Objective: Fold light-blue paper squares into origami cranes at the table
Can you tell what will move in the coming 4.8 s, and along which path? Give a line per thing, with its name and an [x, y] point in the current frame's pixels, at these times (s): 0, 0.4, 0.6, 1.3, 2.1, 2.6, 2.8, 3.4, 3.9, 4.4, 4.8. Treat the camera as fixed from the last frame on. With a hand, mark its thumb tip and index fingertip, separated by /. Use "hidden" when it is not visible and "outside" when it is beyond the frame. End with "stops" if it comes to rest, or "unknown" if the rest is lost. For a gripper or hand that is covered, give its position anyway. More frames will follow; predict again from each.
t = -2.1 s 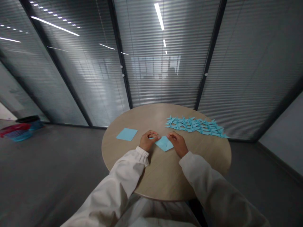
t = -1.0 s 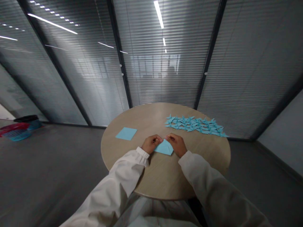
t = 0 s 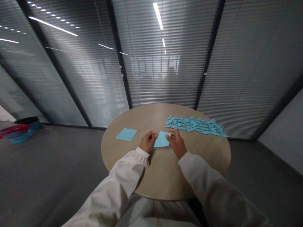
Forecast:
light-blue partly folded origami paper: [162, 140] [163, 139] [164, 139] [164, 139] [164, 141] [163, 141] [163, 138] [161, 136] [160, 135] stops
left hand: [158, 135]/[157, 138] [158, 136]/[160, 132] [161, 138]/[161, 132] [160, 137]/[161, 132] [163, 143]/[162, 139] [163, 140]/[161, 143] [161, 138]/[159, 142] [159, 136]/[158, 137] [159, 135]/[158, 136] [157, 134]/[157, 133] [157, 134]/[157, 133]
right hand: [167, 136]/[169, 132] [167, 138]/[168, 130] [167, 138]/[169, 130] [166, 140]/[168, 130] [170, 138]/[171, 128] [168, 141]/[169, 129] [169, 141]/[169, 129] [171, 136]/[172, 129] [168, 138]/[164, 133] [168, 142]/[161, 136] [164, 143]/[160, 138]

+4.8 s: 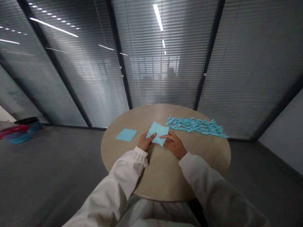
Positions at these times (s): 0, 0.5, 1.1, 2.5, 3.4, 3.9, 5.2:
left hand: [156, 135]/[157, 133] [156, 134]/[158, 132] [155, 131]/[157, 133] [158, 136]/[158, 134] [161, 139]/[163, 137] [160, 137]/[160, 132] [158, 135]/[153, 133]
right hand: [163, 143]/[160, 138] [164, 144]/[160, 140] [164, 143]/[160, 140] [163, 141]/[162, 141] [166, 139]/[167, 140] stops

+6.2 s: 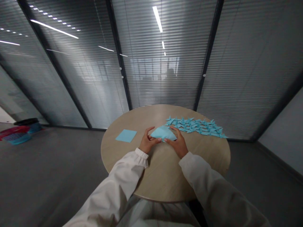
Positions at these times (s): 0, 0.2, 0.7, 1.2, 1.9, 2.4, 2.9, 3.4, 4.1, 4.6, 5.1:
left hand: [162, 139]/[155, 128] [164, 142]/[156, 129] [162, 141]/[156, 131] [162, 140]/[157, 133] [161, 141]/[159, 138] [157, 134]/[156, 137] [153, 132]/[154, 135] [157, 135]/[154, 137] [151, 131]/[155, 137] [160, 137]/[156, 139] [160, 137]/[156, 140]
right hand: [165, 140]/[170, 127] [165, 140]/[168, 128] [163, 142]/[164, 135] [164, 141]/[165, 134] [164, 141]/[167, 132] stops

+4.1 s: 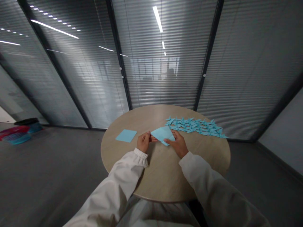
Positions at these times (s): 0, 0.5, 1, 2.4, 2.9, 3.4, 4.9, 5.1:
left hand: [151, 131]/[155, 137] [159, 137]/[156, 139] [160, 137]/[156, 140] [165, 143]/[164, 148] [165, 144]/[164, 150] [164, 143]/[163, 145] [155, 133]/[154, 136] [155, 132]/[154, 137]
right hand: [165, 140]/[168, 133] [165, 140]/[168, 132] [165, 140]/[168, 133] [164, 140]/[168, 133] [165, 140]/[167, 132] [165, 139]/[167, 132] [163, 142]/[164, 135] [162, 144]/[163, 137]

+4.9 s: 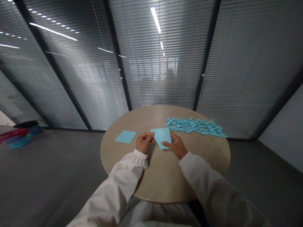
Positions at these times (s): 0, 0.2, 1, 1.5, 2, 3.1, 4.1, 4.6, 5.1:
left hand: [154, 133]/[154, 136] [154, 133]/[153, 138] [148, 134]/[150, 142] [149, 133]/[150, 142] [153, 133]/[155, 139] [161, 140]/[158, 145] [151, 133]/[152, 134] [148, 131]/[149, 133] [154, 133]/[153, 135]

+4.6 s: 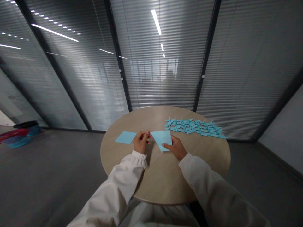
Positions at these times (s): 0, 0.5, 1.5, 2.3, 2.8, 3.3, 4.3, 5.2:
light-blue partly folded origami paper: [162, 139] [162, 139] [164, 137] [165, 135] [163, 141] [163, 142] [163, 141] [161, 146]
left hand: [148, 132]/[149, 134] [154, 134]/[153, 135] [161, 141]/[159, 143] [164, 143]/[162, 147] [160, 139]/[158, 143] [156, 136]/[156, 139] [160, 139]/[160, 143] [158, 137]/[160, 140]
right hand: [163, 145]/[163, 138] [163, 145]/[163, 138] [165, 142]/[165, 137] [165, 141]/[166, 136] [162, 146]/[162, 142] [162, 148]/[161, 142] [163, 144]/[163, 140] [168, 142]/[162, 138]

